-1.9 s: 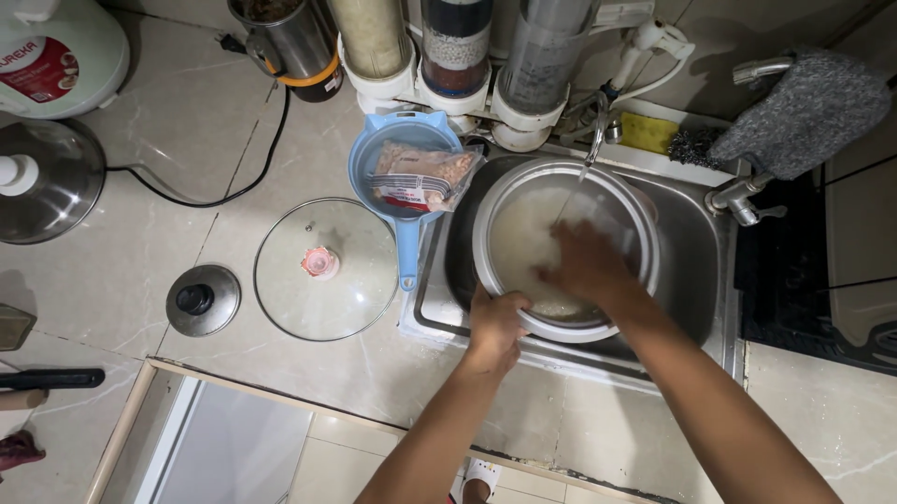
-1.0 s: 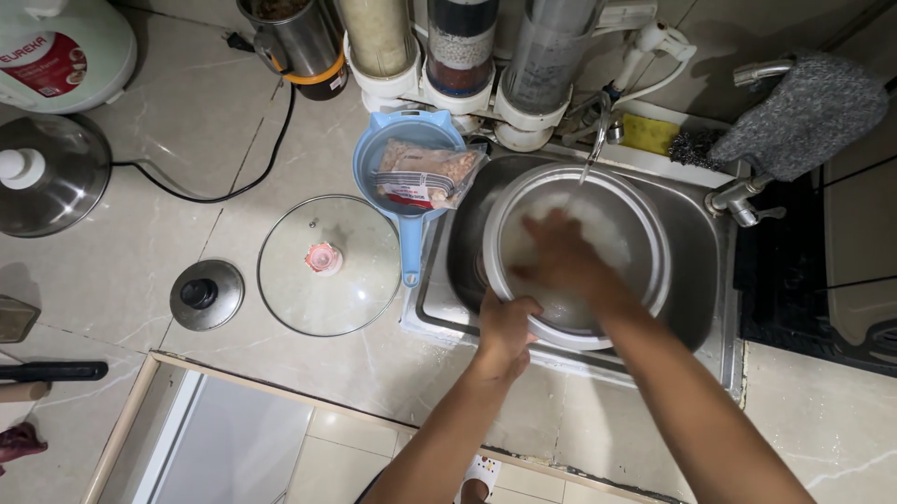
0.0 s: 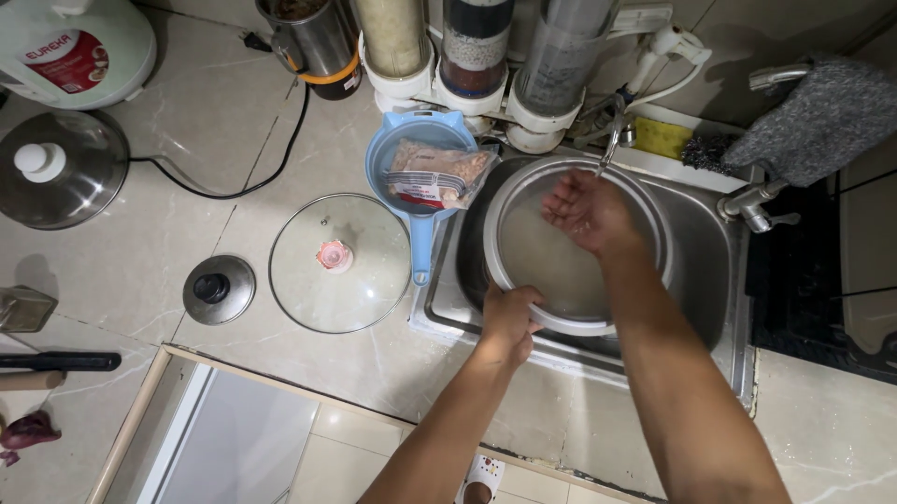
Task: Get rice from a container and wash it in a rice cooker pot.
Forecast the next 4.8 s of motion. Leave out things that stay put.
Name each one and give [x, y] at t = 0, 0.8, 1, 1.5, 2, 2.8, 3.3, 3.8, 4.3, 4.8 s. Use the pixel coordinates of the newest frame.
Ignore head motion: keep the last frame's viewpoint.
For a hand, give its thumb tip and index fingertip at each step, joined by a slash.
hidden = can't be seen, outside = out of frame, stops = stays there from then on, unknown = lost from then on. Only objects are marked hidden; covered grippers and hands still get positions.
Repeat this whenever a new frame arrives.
silver rice cooker pot: [577, 245] [579, 248] [581, 246] [576, 246] [576, 274] [566, 455] outside outside outside outside
left hand: [539, 298]/[529, 267] [541, 296]/[524, 258] [540, 297]/[524, 259] [537, 297]/[510, 251] [533, 321]/[524, 283] outside/[499, 455] outside outside outside outside
right hand: [577, 172]/[567, 183] [619, 193]/[622, 186] [669, 113]/[676, 102] [665, 115]/[685, 70] [637, 211]/[642, 188] [560, 439]/[552, 414] outside outside outside/[498, 494] outside

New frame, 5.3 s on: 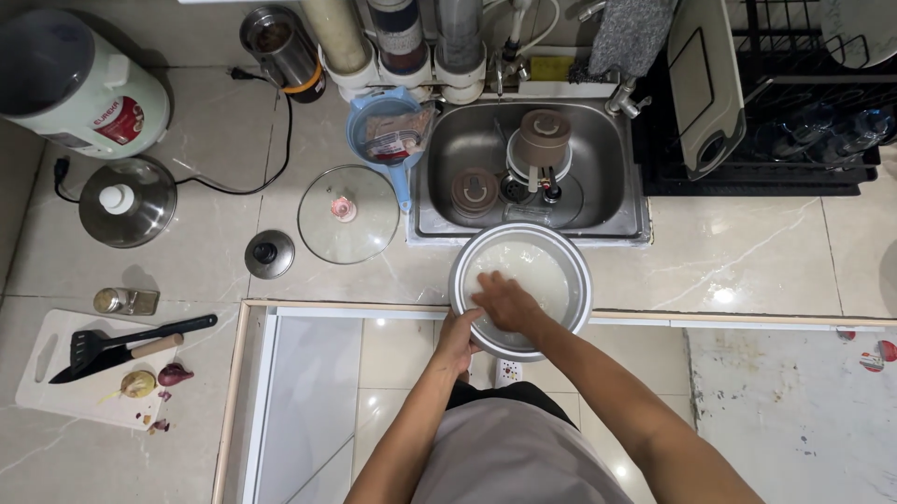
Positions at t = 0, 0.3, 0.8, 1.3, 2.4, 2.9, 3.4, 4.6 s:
left hand: [480, 310]/[476, 300] [478, 310]/[477, 303] [478, 311]/[477, 301] [478, 312]/[476, 303] [475, 306]/[476, 302] [475, 304]/[473, 299] [470, 307]/[449, 291] [474, 244]/[476, 223]
right hand: [488, 310]/[476, 299] [484, 305]/[482, 304] [504, 293]/[488, 268] [494, 287]/[494, 275] [485, 307]/[487, 284] [500, 331]/[514, 303] [473, 310]/[476, 307] [484, 289]/[486, 267]

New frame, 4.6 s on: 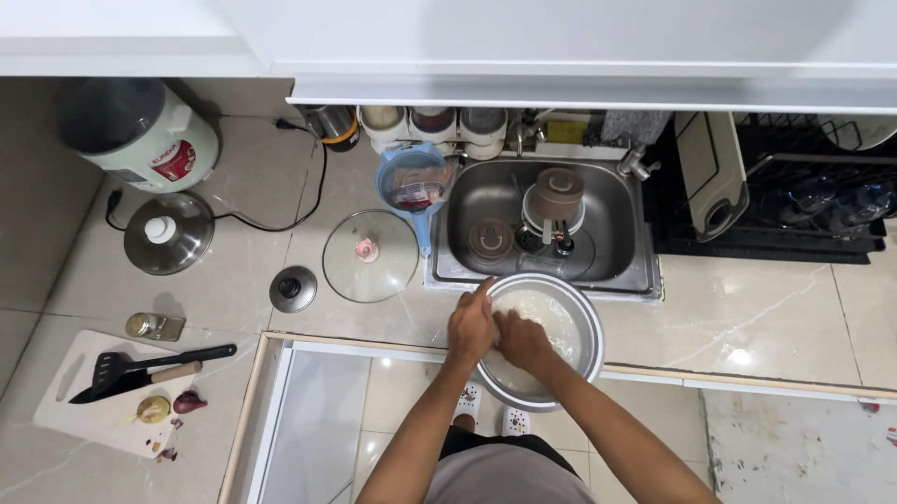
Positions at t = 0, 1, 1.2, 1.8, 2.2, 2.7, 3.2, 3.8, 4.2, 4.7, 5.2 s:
left hand: [487, 298]/[491, 278] [493, 300]/[496, 280] [493, 296]/[496, 275] [490, 298]/[492, 276] [491, 298]/[493, 277] [489, 299]/[492, 278] [488, 299]/[491, 278] [486, 302]/[488, 282] [485, 303]/[487, 283] [481, 307]/[481, 286] [476, 308]/[475, 286]
right hand: [494, 342]/[497, 320] [504, 344]/[505, 317] [511, 354]/[512, 312] [494, 345]/[496, 338] [501, 357]/[506, 315] [496, 344]/[496, 343] [505, 369]/[525, 327] [494, 342]/[500, 325] [503, 366]/[505, 329] [495, 343]/[498, 337] [499, 375]/[512, 333]

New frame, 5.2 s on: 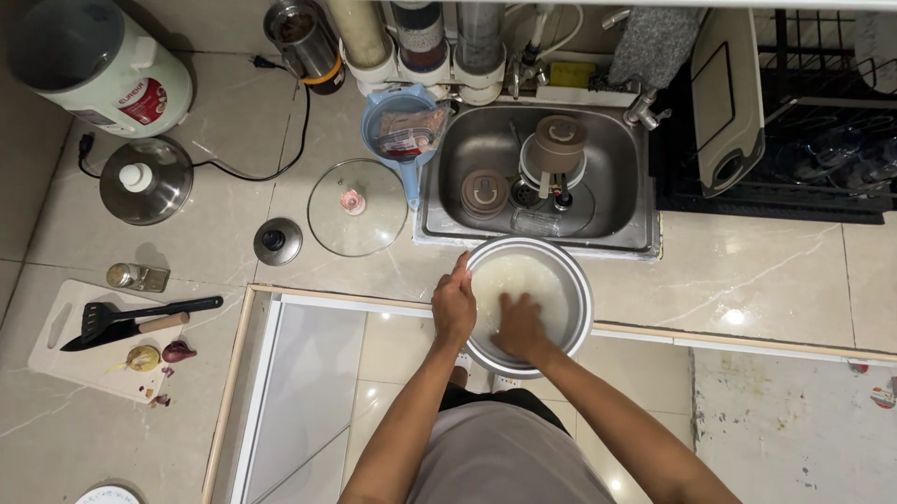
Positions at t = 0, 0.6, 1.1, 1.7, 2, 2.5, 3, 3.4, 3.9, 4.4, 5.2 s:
silver rice cooker pot: [524, 307] [526, 308] [525, 308] [524, 307] [520, 309] [513, 297] [490, 244] [482, 236] [484, 204] [493, 201] [494, 189]
left hand: [468, 273]/[466, 251] [468, 276]/[467, 253] [469, 275]/[466, 253] [469, 275]/[466, 253] [474, 310]/[461, 292] [482, 335]/[480, 313] [468, 279]/[440, 246] [463, 261]/[428, 226] [464, 227]/[439, 192] [474, 217]/[453, 186] [475, 203]/[464, 186]
right hand: [492, 341]/[506, 298] [486, 318]/[493, 306] [491, 321]/[502, 269] [509, 299]/[510, 281] [524, 288]/[522, 286] [535, 275]/[533, 266] [558, 229]/[549, 228] [558, 215]/[549, 212] [552, 184]/[542, 181] [546, 186]/[534, 181] [546, 178]/[535, 175]

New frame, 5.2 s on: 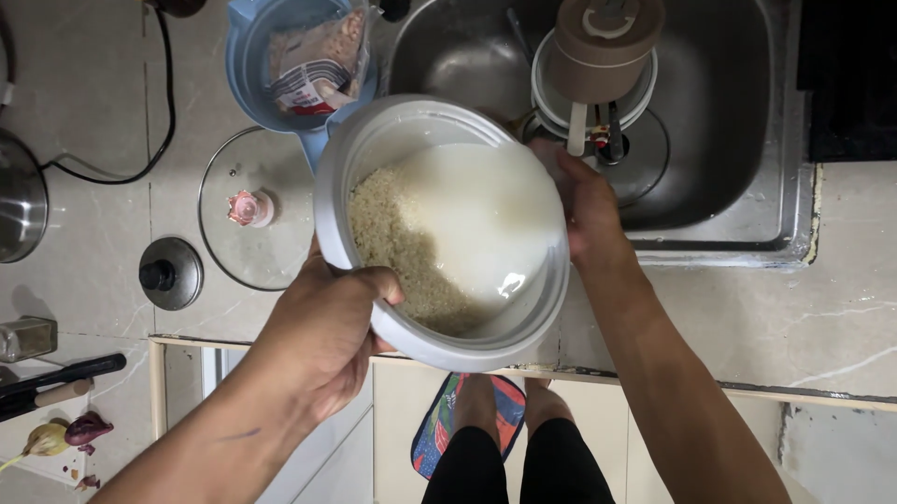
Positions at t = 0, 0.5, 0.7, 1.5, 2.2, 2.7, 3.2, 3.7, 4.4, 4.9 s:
silver rice cooker pot: [443, 232] [427, 207] [426, 204] [432, 187] [447, 175] [449, 174] [445, 170] [446, 163] [437, 145] [407, 150]
left hand: [398, 287]/[383, 228] [384, 270]/[368, 204] [380, 267]/[367, 202] [396, 261]/[364, 168] [403, 240]/[341, 133] [409, 233]/[350, 103] [414, 231]/[375, 116] [419, 223]/[408, 118] [415, 208]/[406, 106] [376, 227]/[325, 131]
right hand: [560, 152]/[538, 148] [552, 133]/[531, 127] [551, 131]/[529, 128] [541, 133]/[517, 122] [535, 145]/[519, 130] [542, 134]/[512, 133] [538, 134]/[510, 128] [534, 149]/[505, 147] [525, 147]/[500, 148] [541, 149]/[524, 140]

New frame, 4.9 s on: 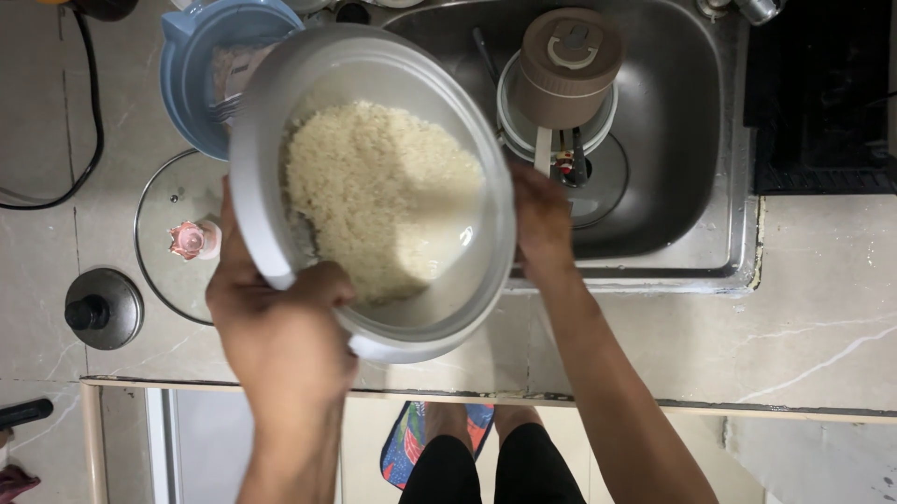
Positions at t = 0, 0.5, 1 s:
silver rice cooker pot: [373, 193] [499, 175] [557, 153]
left hand: [337, 281]/[276, 169] [410, 278]/[395, 217] [468, 235]/[454, 182]
right hand: [513, 177]/[496, 166] [713, 85]/[705, 69] outside

